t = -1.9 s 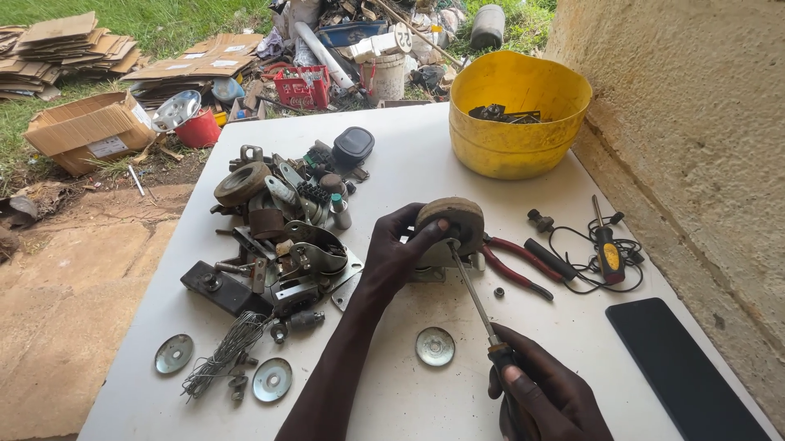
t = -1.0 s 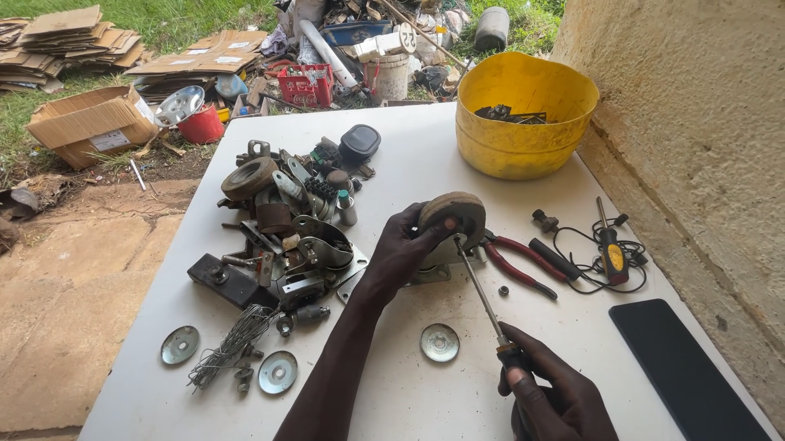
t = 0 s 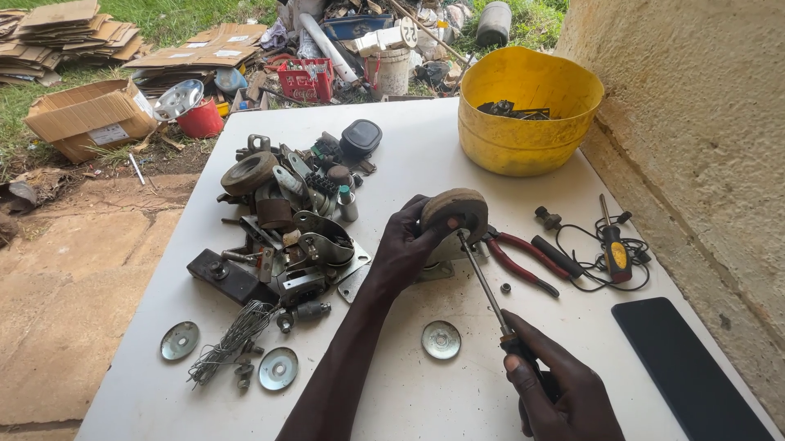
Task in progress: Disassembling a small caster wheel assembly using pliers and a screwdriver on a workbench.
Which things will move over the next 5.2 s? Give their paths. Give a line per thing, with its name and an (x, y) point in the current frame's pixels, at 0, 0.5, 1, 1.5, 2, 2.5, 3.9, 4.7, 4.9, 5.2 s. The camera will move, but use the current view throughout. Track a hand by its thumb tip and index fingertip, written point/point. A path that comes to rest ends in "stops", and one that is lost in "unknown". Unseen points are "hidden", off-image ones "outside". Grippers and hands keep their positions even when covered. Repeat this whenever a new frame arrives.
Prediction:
long screwdriver with orange and black handle: (507, 331) (505, 341) (503, 334) (560, 335) (547, 267) (572, 277) stops
round silver metal disc: (440, 339) (440, 339) (440, 339) (440, 339) (440, 339) (435, 337) (472, 239) (511, 248) (507, 279) (500, 280)
left hand: (454, 219)/(459, 211) (454, 219)/(455, 212) (454, 220)/(458, 214) (449, 217)/(450, 212) (443, 225)/(451, 213) (442, 221)/(450, 215) (455, 218)/(459, 218) (446, 227)/(457, 204) (447, 228)/(459, 202) (447, 245)/(426, 192)
right hand: (511, 360)/(503, 313) (511, 368)/(500, 327) (511, 359)/(501, 315) (569, 360)/(553, 328) (561, 287)/(552, 259) (438, 352)/(435, 338) (487, 240)/(473, 226) (508, 221)/(495, 236) (485, 238)/(466, 232) (463, 262)/(454, 231)

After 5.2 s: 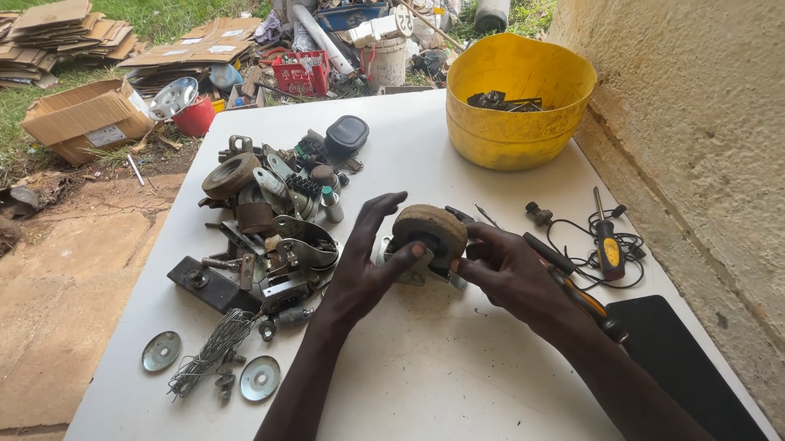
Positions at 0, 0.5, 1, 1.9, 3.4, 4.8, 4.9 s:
round silver metal disc: (486, 282) (474, 284) (475, 280) (479, 281) (478, 288) (465, 285) (465, 285)
left hand: (426, 249)/(406, 192) (417, 266)/(412, 244) stops
right hand: (445, 265)/(436, 232) (439, 283)/(434, 258) (439, 278)/(434, 245) (438, 275)/(432, 246) (438, 282)/(428, 243) (471, 284)/(432, 245) (470, 282)/(433, 244)

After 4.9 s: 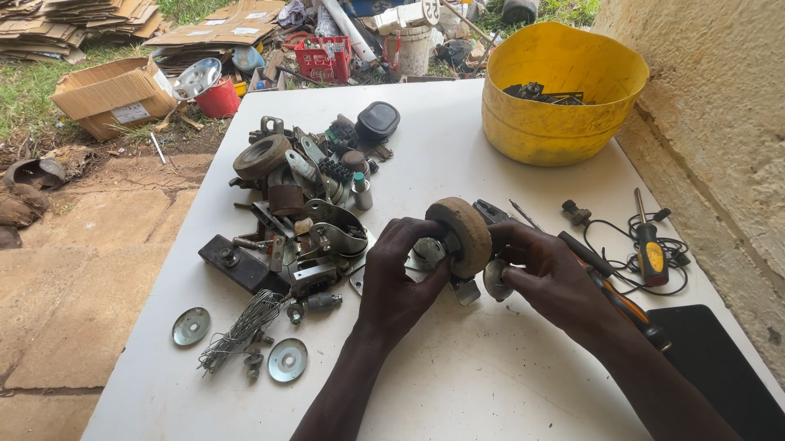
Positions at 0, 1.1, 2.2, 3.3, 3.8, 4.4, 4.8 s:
round silver metal disc: (497, 279) (504, 274) (483, 246) (482, 246) (478, 249) (419, 326) (419, 326)
right hand: (504, 277)/(467, 236) (505, 261)/(493, 234) (495, 261)/(494, 236) (496, 254)/(498, 236) (492, 264)/(494, 245) (418, 346)/(416, 347) (294, 391)/(289, 366)

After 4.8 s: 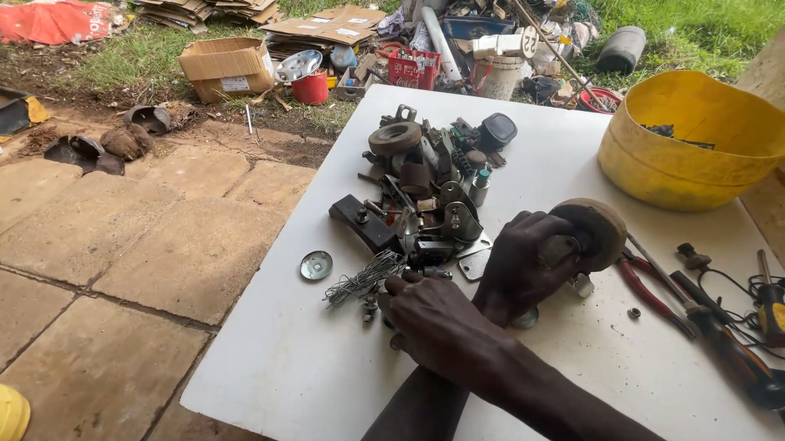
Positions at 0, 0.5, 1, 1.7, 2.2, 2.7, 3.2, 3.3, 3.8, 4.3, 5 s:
caster wheel with metal bracket: (581, 240) (591, 221) (585, 233) (583, 233) (587, 233) (589, 234) (592, 230) (592, 230) (593, 228) (593, 228) (588, 232)
round silver metal disc: (390, 320) (531, 249) (602, 252) (606, 251) (605, 249) (600, 252) (595, 248) (595, 247) (590, 236) (589, 237) (584, 240)
left hand: (577, 258)/(575, 233) (581, 258)/(579, 232) (580, 258)/(579, 233) (583, 260)/(581, 232) (585, 257)/(588, 234) (585, 258)/(583, 233) (628, 259)/(587, 228) (628, 257)/(583, 227) (619, 247)/(589, 229) (591, 254)/(583, 225) (609, 255)/(580, 219)
right hand: (398, 344)/(398, 321) (539, 265)/(536, 244) (619, 260)/(624, 246) (615, 256)/(632, 250) (617, 253)/(633, 245) (605, 255)/(626, 254) (637, 262)/(632, 232) (628, 246)/(634, 213) (605, 228)/(598, 206) (596, 238)/(594, 213) (630, 227)/(598, 214)

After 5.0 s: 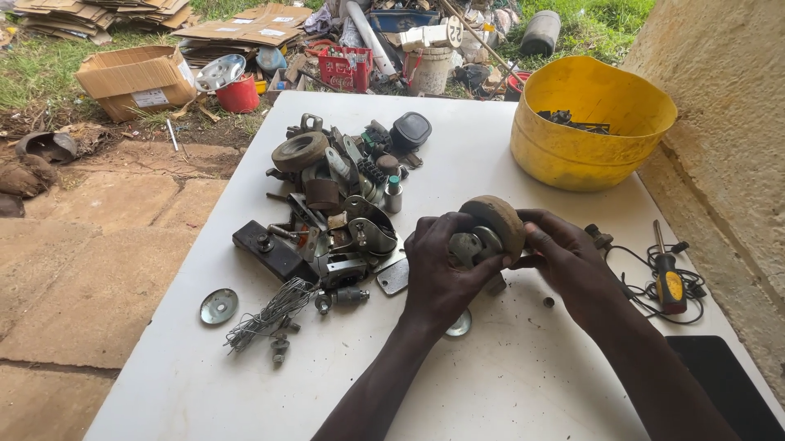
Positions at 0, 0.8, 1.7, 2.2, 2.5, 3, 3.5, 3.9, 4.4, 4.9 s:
round silver metal disc: (486, 243) (478, 237) (477, 237) (476, 236) (475, 235) (473, 235) (470, 237) (463, 238) (478, 235) (499, 227)
left hand: (507, 257)/(479, 222) (487, 253)/(482, 220) (487, 251)/(473, 220) (489, 251)/(472, 222) (487, 249)/(470, 220) (483, 249)/(467, 222) (477, 255)/(464, 224) (468, 261)/(457, 226) (479, 266)/(469, 217) (460, 250)/(467, 200)
right hand: (526, 225)/(499, 213) (502, 220)/(479, 219) (504, 226)/(486, 218) (506, 235)/(489, 217) (504, 227)/(491, 212) (498, 235)/(491, 216) (498, 237)/(493, 217) (501, 232)/(496, 219) (474, 264)/(494, 214) (489, 240)/(500, 209)

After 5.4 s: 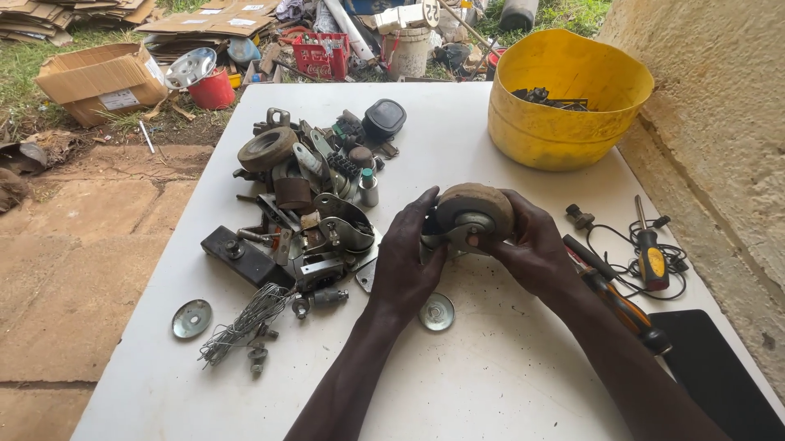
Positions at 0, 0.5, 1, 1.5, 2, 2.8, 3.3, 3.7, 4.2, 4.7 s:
small dark metal nut: (530, 288) (530, 288) (530, 288) (510, 249) (491, 229) (491, 216) stops
left hand: (445, 244)/(437, 185) (467, 247)/(455, 184) (475, 235)/(462, 202) (475, 227)/(453, 204) (486, 245)/(459, 203) stops
right hand: (459, 238)/(464, 197) (473, 236)/(483, 176) (533, 277)/(528, 281) (510, 242)/(499, 224) (489, 220)/(489, 209) (487, 226)/(490, 206) (486, 221)/(486, 210) (505, 202)/(482, 227) (495, 225)/(487, 223) (490, 223)/(483, 222)

